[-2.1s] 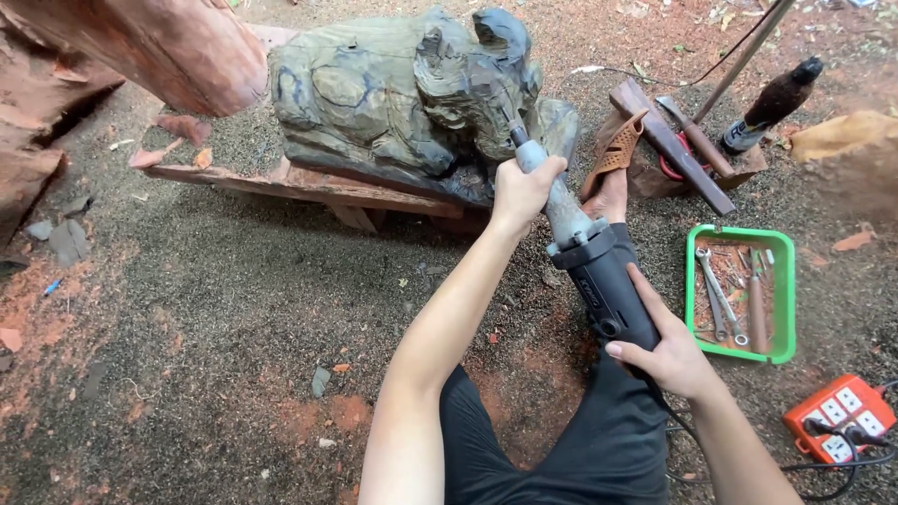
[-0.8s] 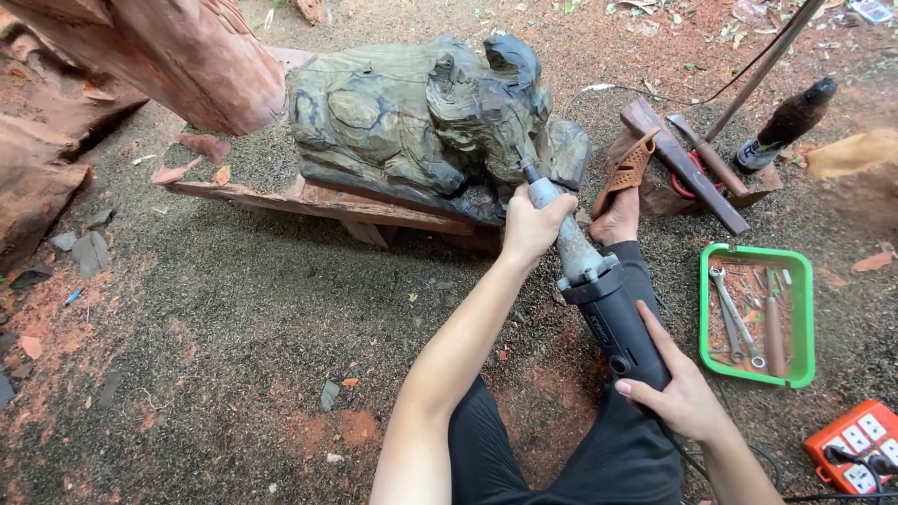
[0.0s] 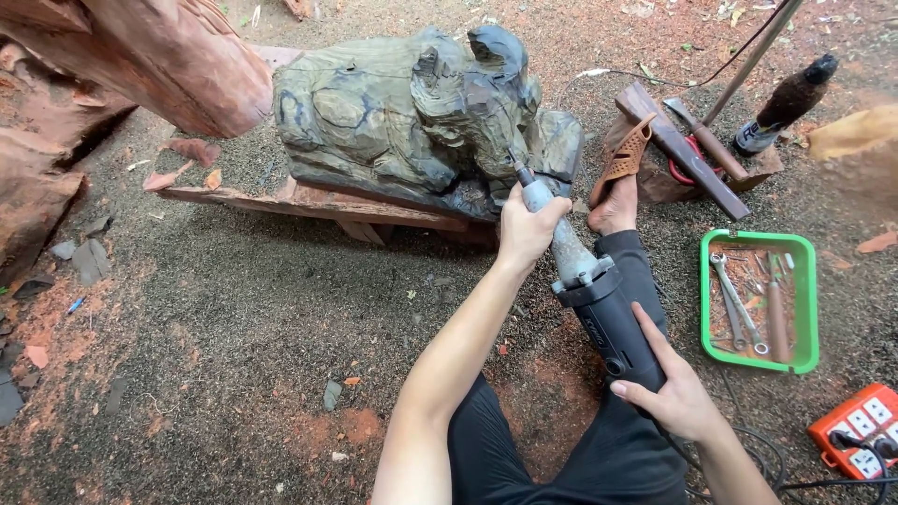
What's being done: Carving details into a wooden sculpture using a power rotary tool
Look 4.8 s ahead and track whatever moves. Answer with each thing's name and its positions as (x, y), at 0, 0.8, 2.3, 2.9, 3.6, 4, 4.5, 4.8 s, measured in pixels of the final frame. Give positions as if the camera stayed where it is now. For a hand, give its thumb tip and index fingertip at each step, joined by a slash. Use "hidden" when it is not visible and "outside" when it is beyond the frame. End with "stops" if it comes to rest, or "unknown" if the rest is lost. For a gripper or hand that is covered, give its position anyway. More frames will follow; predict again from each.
left hand: (561, 204)/(551, 195) (558, 192)/(557, 198) (563, 209)/(543, 185) (563, 212)/(541, 188) (566, 218)/(543, 184) (563, 214)/(541, 183) (558, 218)/(539, 191) (563, 224)/(542, 191)
right hand: (619, 393)/(633, 308) (605, 383)/(631, 301) (621, 402)/(640, 316) (622, 405)/(639, 318) (622, 410)/(641, 324) (616, 404)/(634, 322) (616, 408)/(633, 325) (618, 414)/(635, 330)

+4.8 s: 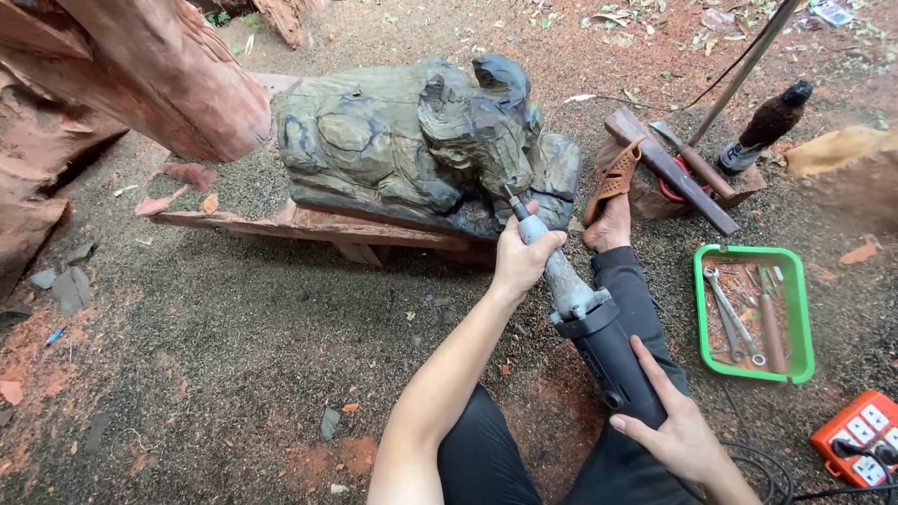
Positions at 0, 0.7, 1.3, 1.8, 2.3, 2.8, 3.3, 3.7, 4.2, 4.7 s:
black and silver rotary grinder: (588, 318) (580, 302) (578, 302) (579, 308) (577, 306) (579, 311) (577, 304) (579, 303) (580, 305) (585, 311)
left hand: (558, 238)/(536, 206) (549, 215)/(531, 196) (547, 218)/(530, 198) (546, 223)/(529, 201) (546, 221)/(532, 203) (547, 228)/(532, 206) (550, 220)/(530, 199) (553, 218)/(532, 198) (556, 221)/(536, 201) (563, 228)/(535, 197)
right hand: (620, 425)/(632, 341) (608, 405)/(622, 322) (608, 408)/(620, 324) (608, 412)/(620, 328) (609, 414)/(619, 328) (609, 419)/(622, 333) (604, 413)/(619, 330) (606, 413)/(620, 329) (605, 414)/(620, 331) (607, 420)/(627, 336)

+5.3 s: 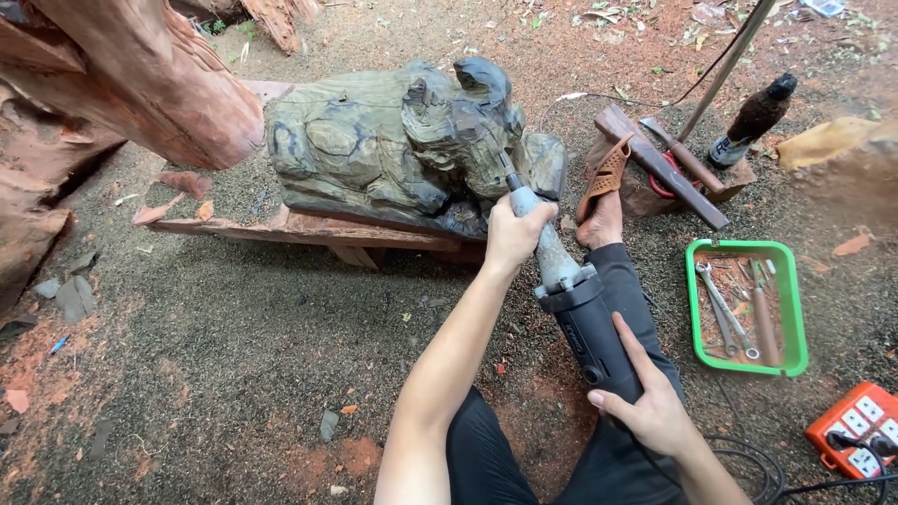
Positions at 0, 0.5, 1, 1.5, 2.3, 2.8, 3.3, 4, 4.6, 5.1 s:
black and silver rotary grinder: (572, 292) (575, 297) (574, 304) (575, 307) (575, 313) stops
left hand: (549, 209)/(543, 210) (550, 214)/(540, 207) (551, 220)/(542, 208) (555, 226)/(541, 205) (553, 231)/(534, 202) (555, 234)/(527, 195) (558, 232)/(540, 203) (549, 230)/(535, 196) stops
right hand: (598, 401)/(614, 317) (598, 405)/(615, 320) (600, 412)/(617, 329) (598, 416)/(618, 332) (596, 419)/(617, 338) (599, 421)/(620, 339) (599, 420)/(622, 339) (593, 420)/(624, 340) (593, 414)/(631, 337) (591, 413)/(627, 338)

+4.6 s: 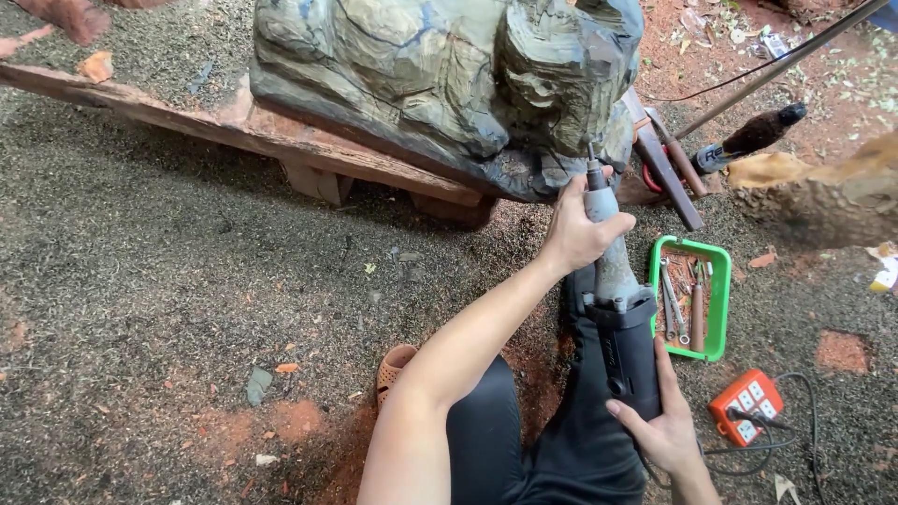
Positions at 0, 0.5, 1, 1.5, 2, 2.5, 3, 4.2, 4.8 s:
black and silver rotary grinder: (622, 311) (619, 312) (615, 314) (608, 315) (606, 313) stops
left hand: (627, 220)/(607, 173) (624, 223)/(609, 173) (621, 227)/(607, 178) (615, 234)/(610, 199) (608, 235)/(612, 199) (604, 235)/(611, 200) (604, 234)/(609, 233) (610, 238)/(606, 195) (605, 238)/(605, 196)
right hand: (611, 409)/(658, 338) (610, 408)/(654, 338) (601, 414)/(645, 345) (601, 413)/(637, 345) (603, 408)/(634, 341) (605, 407)/(637, 339) (604, 407)/(633, 341) (591, 409)/(623, 344) (593, 407)/(623, 342)

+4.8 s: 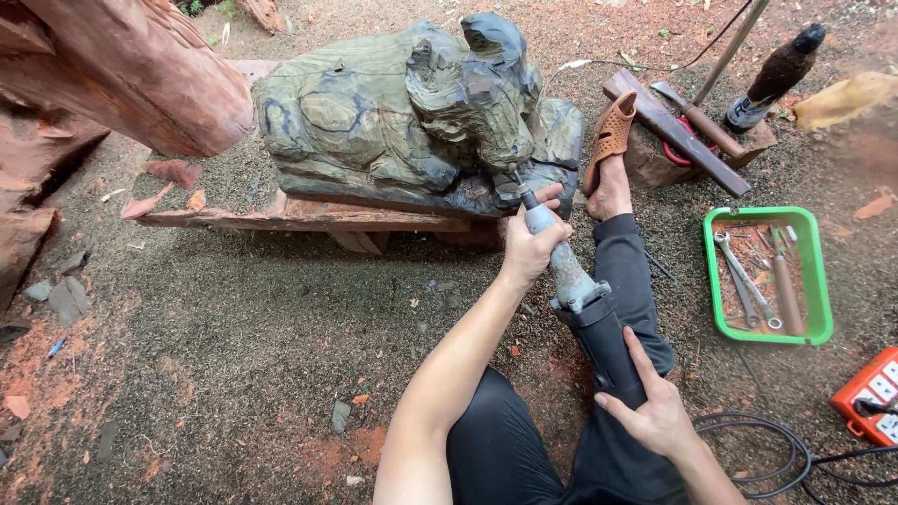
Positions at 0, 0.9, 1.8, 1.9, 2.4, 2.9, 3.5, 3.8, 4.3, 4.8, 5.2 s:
left hand: (564, 231)/(560, 190) (566, 233)/(560, 193) (567, 217)/(555, 186) (568, 215)/(555, 184) (568, 208)/(553, 191) (566, 216)/(548, 188) (568, 216)/(549, 187) (569, 219)/(550, 186) (567, 221)/(551, 184) stops

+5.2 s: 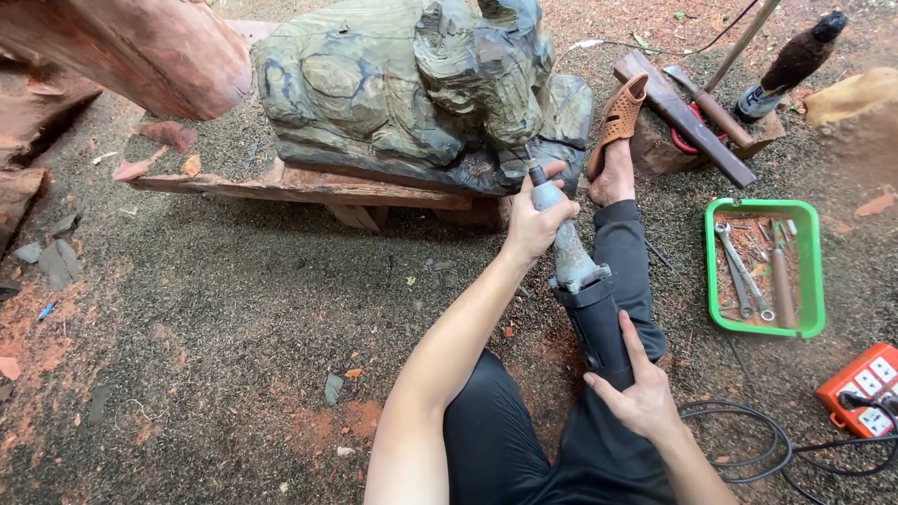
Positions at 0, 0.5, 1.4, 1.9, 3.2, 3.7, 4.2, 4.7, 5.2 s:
black and silver rotary grinder: (585, 288) (583, 286) (583, 284) (587, 285) (600, 279) stops
left hand: (572, 211)/(564, 167) (567, 209)/(563, 166) (559, 205)/(564, 200) (570, 209)/(568, 165) (586, 188)/(577, 181) (582, 180)/(573, 179) (590, 177)/(571, 178) (585, 171)/(568, 173) (585, 179)/(571, 177)
right hand: (593, 383)/(624, 315) (600, 380)/(626, 311) (603, 381)/(628, 310) (602, 379)/(630, 311) (614, 379)/(639, 298) (613, 373)/(639, 292) (612, 373)/(638, 290) (602, 374)/(633, 293) (602, 375)/(635, 296)

